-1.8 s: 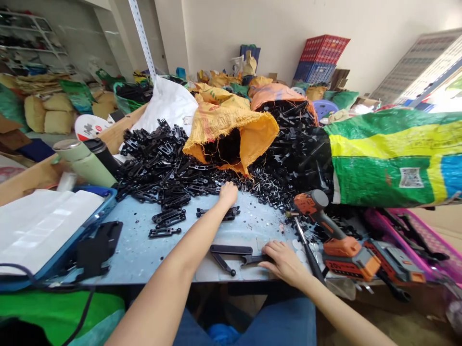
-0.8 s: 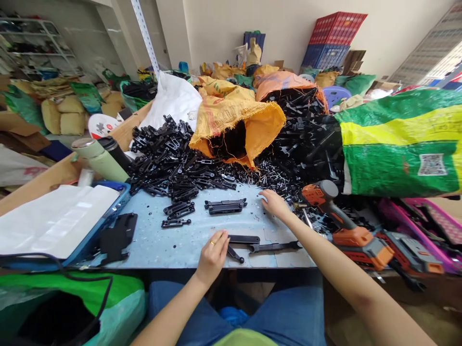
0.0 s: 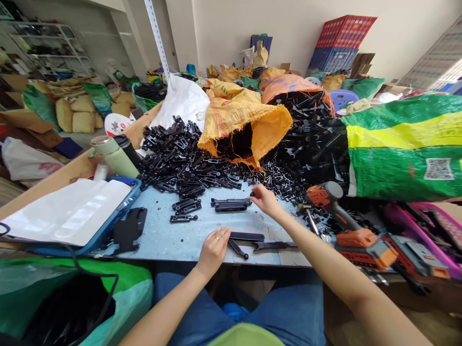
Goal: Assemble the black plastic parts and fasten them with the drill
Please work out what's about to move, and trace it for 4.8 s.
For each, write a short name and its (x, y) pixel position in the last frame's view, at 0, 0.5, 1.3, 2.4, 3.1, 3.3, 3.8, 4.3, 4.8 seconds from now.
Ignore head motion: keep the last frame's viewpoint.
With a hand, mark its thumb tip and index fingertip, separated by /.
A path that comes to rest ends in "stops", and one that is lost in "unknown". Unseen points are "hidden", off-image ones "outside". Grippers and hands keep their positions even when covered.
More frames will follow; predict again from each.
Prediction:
flat black plastic bar: (244, 236) (248, 236) (271, 288) (228, 194) stops
black ball-end link: (238, 249) (247, 245) hidden hidden hidden hidden hidden hidden hidden
black forked plastic arm: (276, 245) (277, 244) (290, 299) hidden hidden hidden hidden hidden hidden
flat black plastic bar: hidden hidden hidden hidden (237, 175) (253, 213) (253, 229) (252, 234) (256, 233)
black ball-end link: hidden hidden hidden hidden hidden (188, 180) (228, 227) (239, 225) (235, 229)
left hand: (226, 238)/(234, 231) (251, 246)/(251, 230) (249, 275)/(262, 285) (223, 194)/(217, 190) (187, 183)/(188, 180) (191, 182)/(187, 179) (227, 231)/(232, 222) (240, 230)/(237, 214) (240, 229)/(244, 219)
right hand: (252, 198)/(252, 193) (264, 243)/(260, 235) (289, 266)/(267, 270) (223, 154)/(227, 151) (247, 182)/(251, 177) (270, 223)/(270, 215) (255, 237)/(251, 222) (251, 221)/(247, 209) (251, 226)/(244, 211)

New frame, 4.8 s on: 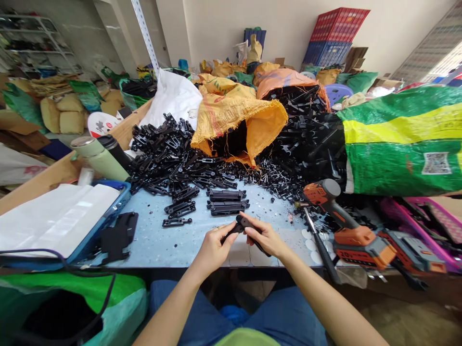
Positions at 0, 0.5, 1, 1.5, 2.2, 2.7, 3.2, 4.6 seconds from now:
flat black plastic bar: (253, 236) (252, 236) (249, 238) (251, 248) (250, 247) (250, 243) (241, 237) (218, 244)
black ball-end link: (230, 234) (236, 227) (234, 225) (236, 228) (238, 227) hidden hidden hidden
left hand: (236, 234)/(240, 223) (237, 230)/(240, 213) (239, 227)/(246, 216) (238, 237)/(239, 223) (234, 234)/(233, 229) (243, 244)/(250, 234) (234, 239)/(240, 230) (248, 253)/(243, 237)
right hand: (248, 230)/(240, 213) (247, 233)/(244, 211) (243, 237)/(245, 215) (244, 224)/(243, 218) (245, 223)/(245, 220) (261, 166)/(263, 164) unknown

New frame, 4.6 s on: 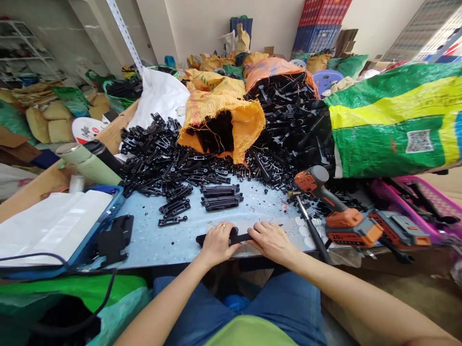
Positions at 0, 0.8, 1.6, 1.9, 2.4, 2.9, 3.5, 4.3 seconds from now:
flat black plastic bar: (213, 238) (239, 235) (237, 235) (237, 235) (236, 235) (239, 235) (259, 279) (214, 207)
black forked plastic arm: (251, 236) (270, 240) (270, 240) (263, 241) (262, 241) (273, 234) (280, 287) hidden
left hand: (242, 244)/(236, 230) (252, 178)/(249, 175) (215, 233)/(218, 234) (219, 233)/(221, 237) (224, 236)/(226, 233) (254, 248)/(250, 229) (230, 274)/(251, 269) (214, 200)/(205, 187)
right hand: (249, 241)/(252, 235) (266, 205)/(266, 203) (260, 227)/(259, 227) (258, 230)/(257, 234) (258, 237)/(253, 232) (262, 245)/(254, 231) (266, 247)/(248, 249) (204, 148)/(208, 147)

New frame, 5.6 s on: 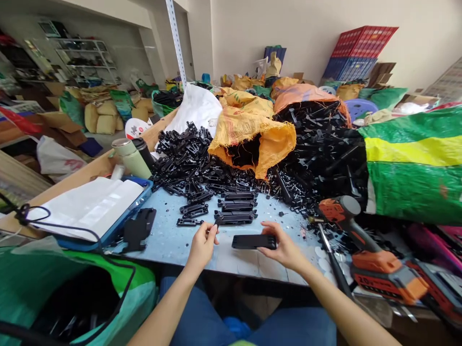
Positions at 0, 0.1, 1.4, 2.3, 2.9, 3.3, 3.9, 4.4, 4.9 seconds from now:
flat black plastic bar: (254, 242) (261, 248) (250, 247) (231, 247) (230, 251) (230, 251) (263, 254) (263, 254) (259, 255)
black ball-end link: (216, 225) (216, 227) (237, 255) hidden hidden hidden (254, 267) stops
black forked plastic arm: hidden hidden hidden (276, 242) (265, 263) (265, 259) (294, 269) stops
left hand: (217, 227)/(217, 233) (217, 229)/(217, 236) (232, 240)/(228, 226) (245, 252)/(249, 241) (256, 272)/(250, 247) (257, 268)/(249, 252) (285, 215)/(289, 217) (233, 238)/(238, 239) (239, 247)/(241, 247)
right hand: (261, 250)/(259, 229) (266, 256)/(262, 235) (249, 219)/(246, 206) (281, 255)/(283, 250) (263, 269)/(267, 262) (266, 264)/(270, 258) (296, 242)/(295, 239) (298, 210)/(295, 209) (285, 249)/(281, 248)

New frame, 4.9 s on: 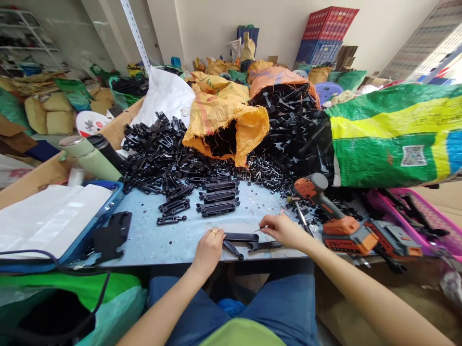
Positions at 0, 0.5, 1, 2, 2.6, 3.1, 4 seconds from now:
flat black plastic bar: (240, 237) (242, 235) (240, 239) (222, 233) (217, 218) stops
black forked plastic arm: (269, 244) (263, 244) (274, 242) (235, 234) hidden hidden hidden
flat black plastic bar: hidden hidden hidden hidden hidden (216, 162) (243, 233)
black ball-end link: (171, 220) (171, 220) (171, 220) (171, 220) (171, 220) (173, 219) (224, 225)
left hand: (222, 234)/(224, 233) (239, 243)/(241, 232) (256, 252)/(254, 235) (235, 248)/(230, 223) (225, 228)/(223, 215) (162, 219)/(159, 212) (226, 227)/(228, 214)
right hand: (265, 227)/(261, 227) (258, 235)/(255, 237) (263, 250)/(255, 236) (228, 188)/(225, 187) (216, 141)/(223, 138) (213, 161)/(217, 155) (242, 221)/(235, 209)

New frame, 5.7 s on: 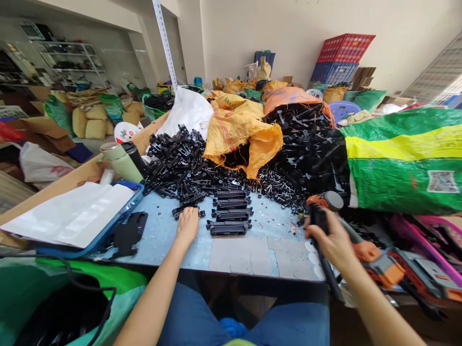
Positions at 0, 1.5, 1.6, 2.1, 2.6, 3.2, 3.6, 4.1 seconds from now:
flat black plastic bar: (318, 223) (245, 248) (244, 249) (235, 245) (230, 245) (225, 253) (227, 253) (253, 248)
black forked plastic arm: hidden hidden hidden (284, 175) (267, 249) (261, 259) (265, 257) (281, 262)
left hand: (199, 216)/(200, 212) (228, 245)/(222, 232) (231, 251)/(227, 234) (239, 246)/(246, 235) (253, 237)/(254, 230) (252, 264)/(251, 248) (262, 267)/(259, 247) (275, 198)/(272, 193)
right hand: (296, 225)/(299, 210) (260, 201)/(258, 194) (275, 183)/(276, 179) (280, 186)/(286, 181) (267, 258)/(264, 250) (264, 263)/(265, 258) (267, 263)/(270, 259) (283, 239)/(281, 234)

